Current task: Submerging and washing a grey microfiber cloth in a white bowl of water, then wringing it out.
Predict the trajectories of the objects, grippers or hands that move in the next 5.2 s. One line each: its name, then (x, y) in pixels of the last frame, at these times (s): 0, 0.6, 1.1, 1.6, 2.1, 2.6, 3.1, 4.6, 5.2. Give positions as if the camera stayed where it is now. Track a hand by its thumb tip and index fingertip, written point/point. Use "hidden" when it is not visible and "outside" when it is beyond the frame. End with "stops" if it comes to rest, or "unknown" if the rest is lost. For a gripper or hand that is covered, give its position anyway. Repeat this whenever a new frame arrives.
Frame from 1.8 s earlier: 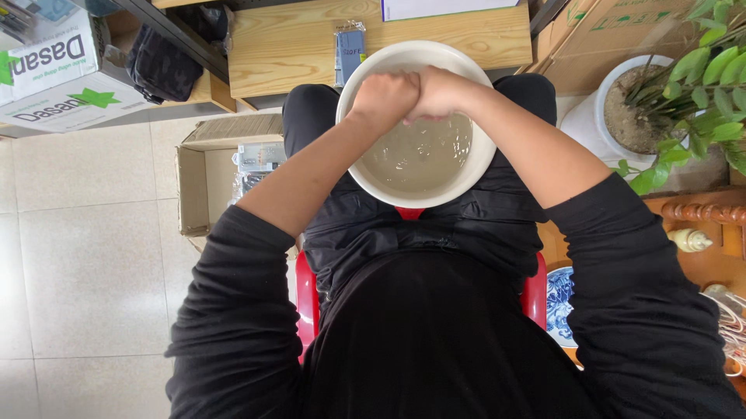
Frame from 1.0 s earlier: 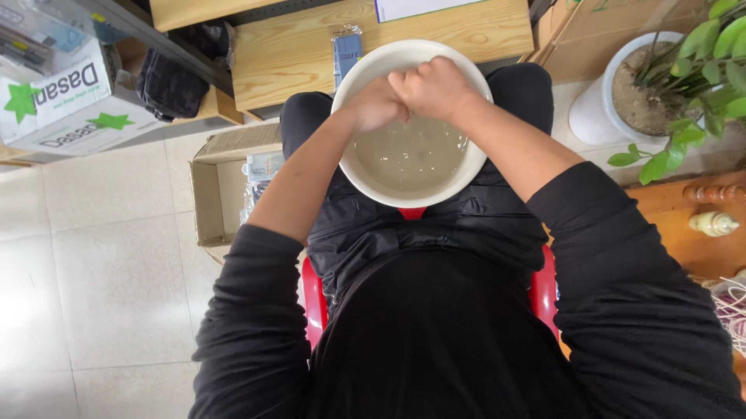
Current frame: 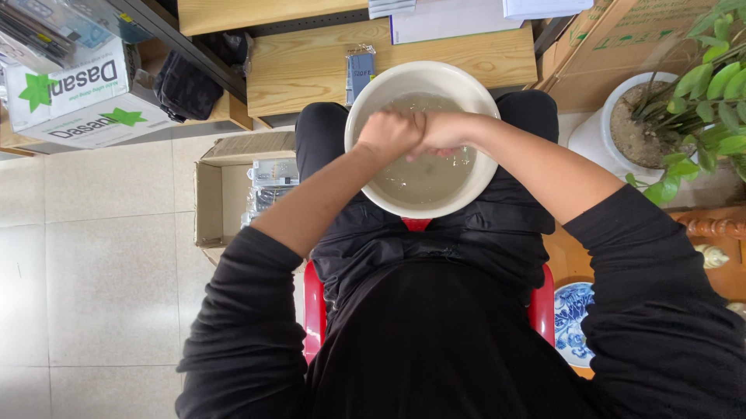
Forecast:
grey microfiber cloth: hidden hidden (412, 117) (410, 110) (407, 102) (404, 93) (408, 79) (400, 148) (353, 122)
white plastic bowl: (422, 141) (422, 141) (422, 141) (422, 141) (422, 141) (422, 141) (422, 141) (427, 137) (430, 122)
left hand: (411, 130)/(409, 129) (402, 130)/(406, 129) (429, 146)/(422, 143) (413, 145)/(436, 118) (403, 117)/(402, 117) (398, 116)/(400, 112) (422, 118)/(413, 109) (405, 156)/(393, 142) (351, 121)/(345, 115)
right hand: (407, 171)/(431, 158) (419, 113)/(420, 112) (433, 106)/(431, 113) (424, 160)/(429, 148) (409, 134)/(415, 125) (421, 94)/(422, 95) (434, 74)/(433, 80) (452, 89)/(460, 67) (482, 91)/(494, 89)

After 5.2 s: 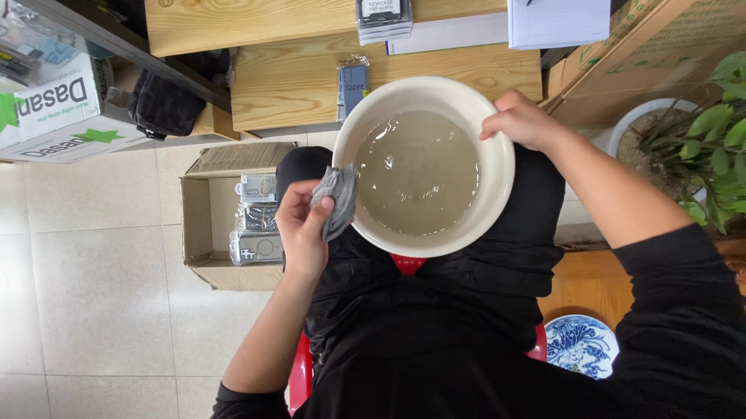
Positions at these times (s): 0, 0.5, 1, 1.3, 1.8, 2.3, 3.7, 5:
grey microfiber cloth: (336, 200) (338, 163) (367, 126) (404, 158) (406, 121) (395, 99) (413, 35) (421, 62)
white plastic bowl: (423, 166) (559, 72) (613, 138) (575, 161) (549, 166) (532, 178) (519, 113) (519, 113)
left hand: (333, 202)/(327, 189) (331, 165)/(328, 162) (363, 125)/(353, 126) (402, 154)/(392, 152) (407, 122)/(393, 120) (390, 93)/(384, 96) (404, 32)/(402, 18) (384, 90)/(382, 81)
right hand: (479, 141)/(493, 136) (650, 108)/(655, 93) (655, 193)/(670, 177) (592, 214)/(610, 214) (558, 207)/(572, 207) (544, 218)/(558, 215) (417, 19)/outside (458, 13)/(456, 9)

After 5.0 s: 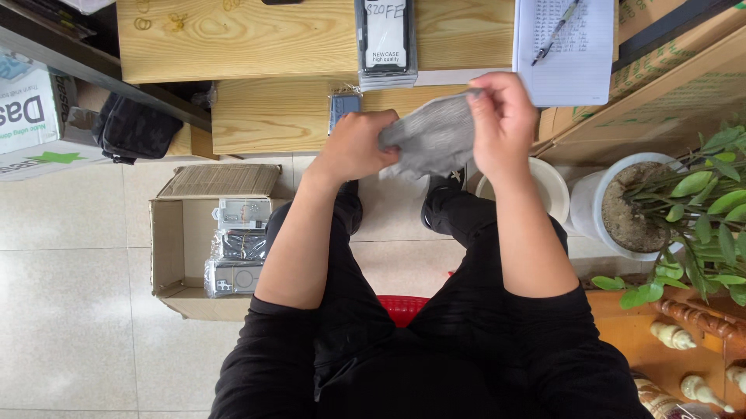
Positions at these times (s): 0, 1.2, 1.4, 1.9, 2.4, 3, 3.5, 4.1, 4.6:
grey microfiber cloth: (431, 136) (409, 119) (407, 136) (409, 94) (405, 101) (418, 125) (411, 128) (414, 153) (371, 104)
left hand: (389, 156)/(387, 146) (361, 104)/(364, 93) (344, 90)/(347, 100) (342, 98)/(318, 43) (320, 102)/(332, 86) (425, 130)/(411, 122) (384, 118)/(380, 107) (419, 133)/(417, 128) (324, 77)/(328, 79)
right hand: (476, 96)/(475, 93) (459, 116)/(456, 100) (469, 104)/(470, 105) (472, 112)/(499, 61) (473, 101)/(475, 102) (418, 160)/(430, 143) (449, 119)/(458, 106) (416, 144)/(421, 117) (435, 138)/(437, 137)

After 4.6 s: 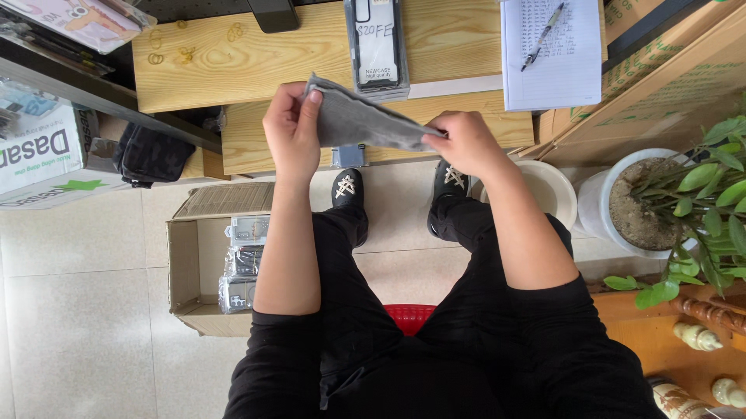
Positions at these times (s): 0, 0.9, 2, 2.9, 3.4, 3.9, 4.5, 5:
grey microfiber cloth: (364, 119) (364, 112) (359, 135) (347, 123) (373, 117) (385, 124) (452, 85) (399, 189)
left hand: (316, 97)/(320, 98) (296, 93)/(299, 91) (289, 98)/(299, 99) (246, 94)/(253, 94) (292, 99)/(284, 94) (291, 104)/(288, 104) (290, 141)/(298, 142) (311, 190)/(305, 188)
right hand: (428, 146)/(430, 146) (458, 132)/(453, 121) (419, 164)/(425, 161) (431, 139)/(428, 126) (449, 127)/(458, 120) (461, 131)/(467, 119) (553, 140)/(552, 143) (485, 180)/(494, 174)

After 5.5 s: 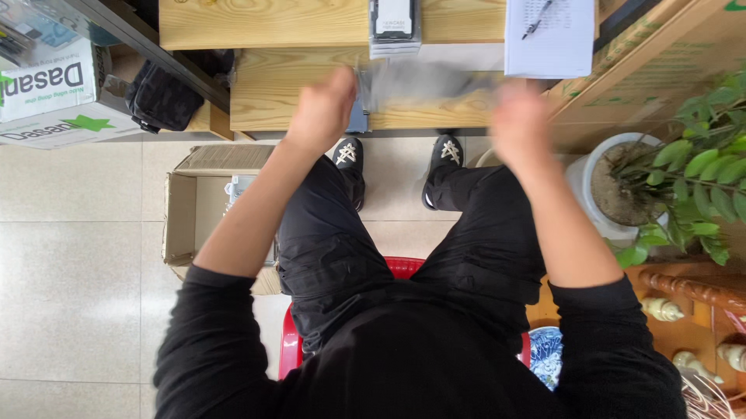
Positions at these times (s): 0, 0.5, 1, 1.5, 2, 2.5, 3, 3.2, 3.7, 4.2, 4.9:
grey microfiber cloth: (422, 84) (414, 110) (420, 103) (411, 158) (409, 120) (410, 78) (411, 70) (410, 73) (411, 91) (415, 91) (428, 70)
left hand: (346, 101)/(351, 99) (333, 113)/(331, 105) (316, 101)/(313, 100) (340, 124)/(340, 125) (322, 95)/(321, 87) (330, 50)/(326, 52) (327, 49)/(323, 48) (331, 54)/(330, 54) (362, 70)/(359, 69) (423, 93)/(416, 86) (417, 92)/(411, 78)
right hand: (521, 116)/(515, 116) (516, 130)/(517, 119) (529, 106)/(533, 97) (477, 155)/(469, 152) (499, 102)/(497, 94) (495, 58)/(497, 61) (500, 53)/(499, 49) (494, 60)/(494, 59) (470, 74)/(472, 77) (421, 94)/(422, 87) (420, 109)/(419, 83)

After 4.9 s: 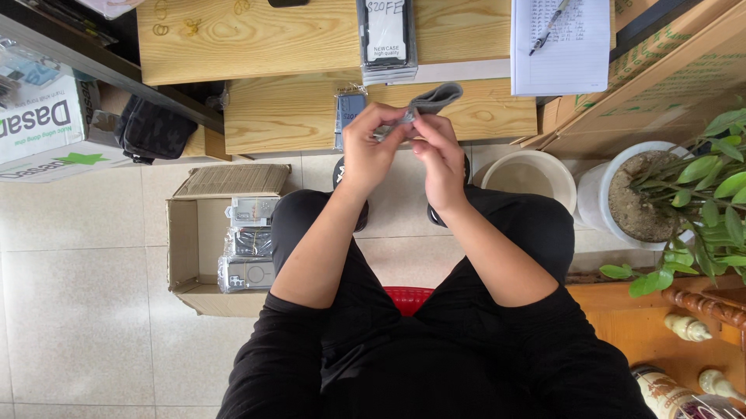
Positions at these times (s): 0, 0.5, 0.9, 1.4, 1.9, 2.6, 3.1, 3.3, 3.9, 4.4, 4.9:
grey microfiber cloth: (424, 107) (398, 133) (405, 133) (438, 69) (407, 156) (412, 168) (409, 130) (409, 130) (423, 137) (419, 141) (422, 165)
left hand: (414, 130)/(406, 117) (381, 129)/(382, 116) (367, 135)/(369, 102) (399, 122)/(409, 115) (373, 152)/(377, 144) (412, 153)/(404, 146) (362, 102)/(361, 107) (370, 103)/(369, 108) (380, 118)/(383, 137) (365, 117)/(379, 132) (391, 133)/(405, 142)
right hand: (417, 148)/(415, 120) (421, 149)/(429, 137) (443, 136)/(448, 110) (486, 110)/(478, 109) (444, 148)/(439, 139) (419, 154)/(419, 146) (464, 111)/(451, 111) (449, 107)/(439, 113) (479, 104)/(475, 133) (475, 109)/(463, 126) (430, 144)/(441, 129)

